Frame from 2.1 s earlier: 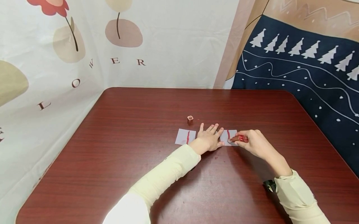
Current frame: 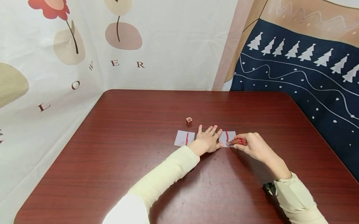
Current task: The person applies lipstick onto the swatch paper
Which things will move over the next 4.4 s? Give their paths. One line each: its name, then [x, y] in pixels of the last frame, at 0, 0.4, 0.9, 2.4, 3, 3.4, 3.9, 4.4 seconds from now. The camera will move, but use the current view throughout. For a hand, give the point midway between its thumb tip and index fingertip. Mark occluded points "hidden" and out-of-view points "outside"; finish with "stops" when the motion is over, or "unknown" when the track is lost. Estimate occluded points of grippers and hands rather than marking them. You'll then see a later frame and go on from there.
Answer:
lipstick tube: [238, 142] [238, 142] [238, 142] [238, 143] [238, 143] [243, 131] [244, 123] [224, 123]
right hand: [230, 144] [230, 144] [230, 144] [230, 145] [230, 145] [237, 133] [243, 124] [223, 125]

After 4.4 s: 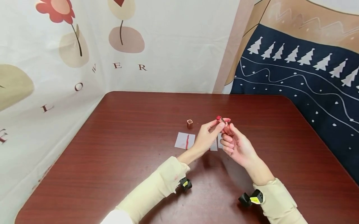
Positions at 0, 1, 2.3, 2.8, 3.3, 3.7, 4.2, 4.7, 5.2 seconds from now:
lipstick tube: [224, 124] [217, 131] [218, 142] [227, 142] [232, 143] [230, 142] [228, 138] [224, 138] [221, 142]
lipstick cap: [190, 124] [190, 124] [190, 124] [190, 124] [192, 123] [191, 123] [193, 131] [202, 140] [209, 143]
left hand: [222, 122] [214, 123] [210, 135] [185, 124] [186, 121] [189, 127] [191, 137] [200, 145] [206, 147]
right hand: [223, 127] [214, 133] [216, 142] [223, 141] [228, 141] [229, 141] [227, 136] [223, 137] [217, 141]

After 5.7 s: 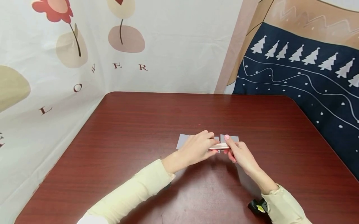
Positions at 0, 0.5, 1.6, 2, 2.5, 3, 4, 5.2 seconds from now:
lipstick tube: [224, 146] [218, 134] [209, 127] stops
lipstick cap: [214, 147] [211, 126] [210, 121] stops
left hand: [212, 150] [208, 131] [192, 121] [169, 136] unknown
right hand: [221, 146] [232, 145] [245, 139] [237, 139] unknown

